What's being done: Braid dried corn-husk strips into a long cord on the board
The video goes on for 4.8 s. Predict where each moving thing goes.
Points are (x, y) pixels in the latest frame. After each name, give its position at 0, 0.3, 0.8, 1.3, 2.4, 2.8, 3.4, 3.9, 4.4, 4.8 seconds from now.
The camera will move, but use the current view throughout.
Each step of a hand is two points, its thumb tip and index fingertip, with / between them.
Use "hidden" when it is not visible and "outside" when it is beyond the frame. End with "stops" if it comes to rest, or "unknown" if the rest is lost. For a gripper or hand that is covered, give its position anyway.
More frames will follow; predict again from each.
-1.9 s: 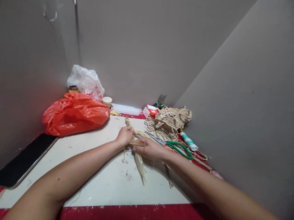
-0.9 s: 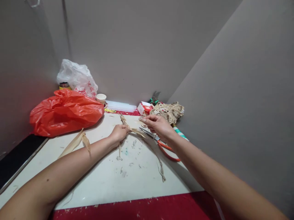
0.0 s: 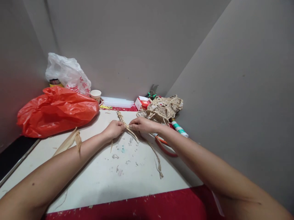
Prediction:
left hand: (128, 127)/(123, 131) (127, 128)/(122, 131) (128, 129)/(123, 131) (126, 128)/(125, 133) (129, 128)/(129, 131) (128, 127)/(129, 127) (125, 125)/(126, 125) (128, 122)/(127, 124) (127, 123)/(126, 127) (127, 124)/(126, 128)
right hand: (130, 128)/(132, 132) (131, 127)/(132, 131) (128, 129)/(131, 133) (129, 128)/(131, 131) (126, 133)/(125, 139) (132, 119)/(132, 124) (125, 118)/(128, 122) (125, 127)/(129, 132) (127, 126)/(131, 127) (131, 124)/(133, 127)

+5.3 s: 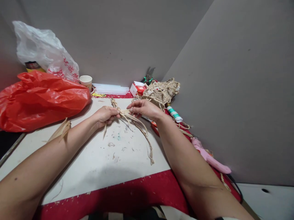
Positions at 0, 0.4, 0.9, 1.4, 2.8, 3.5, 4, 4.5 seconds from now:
left hand: (122, 112)/(119, 116) (121, 113)/(119, 116) (120, 113)/(118, 117) (121, 113)/(120, 116) (122, 115)/(121, 115) stops
right hand: (129, 111)/(128, 110) (139, 105)/(137, 103) (125, 112)/(126, 114) (125, 110)/(127, 114) (121, 115)/(120, 114) (131, 108)/(131, 110) (133, 115)/(133, 116) (124, 109)/(127, 111)

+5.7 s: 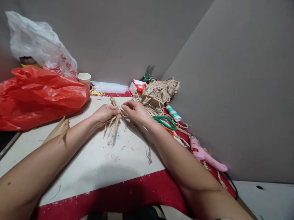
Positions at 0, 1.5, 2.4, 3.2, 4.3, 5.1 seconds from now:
right hand: (123, 106)/(123, 109) (119, 111)/(125, 115) (119, 112)/(122, 117) (118, 112)/(120, 115) (122, 115)/(122, 117) (120, 117)/(123, 122)

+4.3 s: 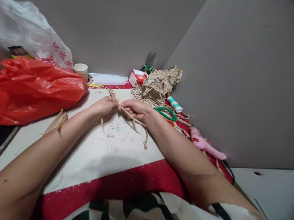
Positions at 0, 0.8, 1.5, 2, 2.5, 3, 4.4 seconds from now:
left hand: (119, 107)/(120, 110) (121, 107)/(120, 111) (119, 109)/(115, 108) (122, 106)/(114, 108) (121, 104)/(114, 107) (119, 104)/(118, 107) (116, 111)/(115, 114)
right hand: (120, 107)/(121, 109) (119, 109)/(122, 115) (120, 106)/(120, 113) (117, 113)/(118, 115) (117, 100)/(121, 108) (116, 102)/(122, 109) (115, 106)/(121, 110)

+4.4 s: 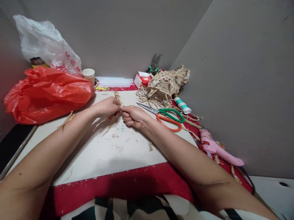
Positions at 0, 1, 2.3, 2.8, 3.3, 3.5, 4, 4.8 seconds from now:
left hand: (121, 112)/(119, 115) (115, 108)/(116, 109) (123, 112)/(123, 115) (123, 112)/(122, 115) (122, 113)/(122, 116) (123, 112)/(122, 116) (122, 112)/(117, 114) (124, 108)/(119, 114)
right hand: (120, 108)/(125, 111) (121, 112)/(120, 113) (124, 113)/(125, 117) (123, 113)/(124, 118) (127, 111)/(129, 116) (126, 110)/(128, 115) (123, 116)/(124, 119) (119, 107)/(123, 116)

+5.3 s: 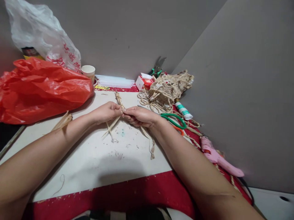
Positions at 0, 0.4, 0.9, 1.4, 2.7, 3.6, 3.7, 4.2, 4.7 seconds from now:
left hand: (126, 115)/(124, 119) (119, 116)/(117, 121) (125, 128)/(123, 131) (122, 114)/(122, 118) (122, 115)/(119, 118) (126, 115)/(121, 118) (125, 117)/(122, 119) (122, 119)/(117, 122) (112, 122)/(102, 134)
right hand: (121, 111)/(129, 117) (122, 114)/(123, 117) (121, 115)/(124, 117) (122, 114)/(124, 117) (123, 116)/(123, 124) (119, 110)/(126, 120) (118, 112)/(127, 119) (118, 116)/(127, 119) (122, 114)/(131, 117)

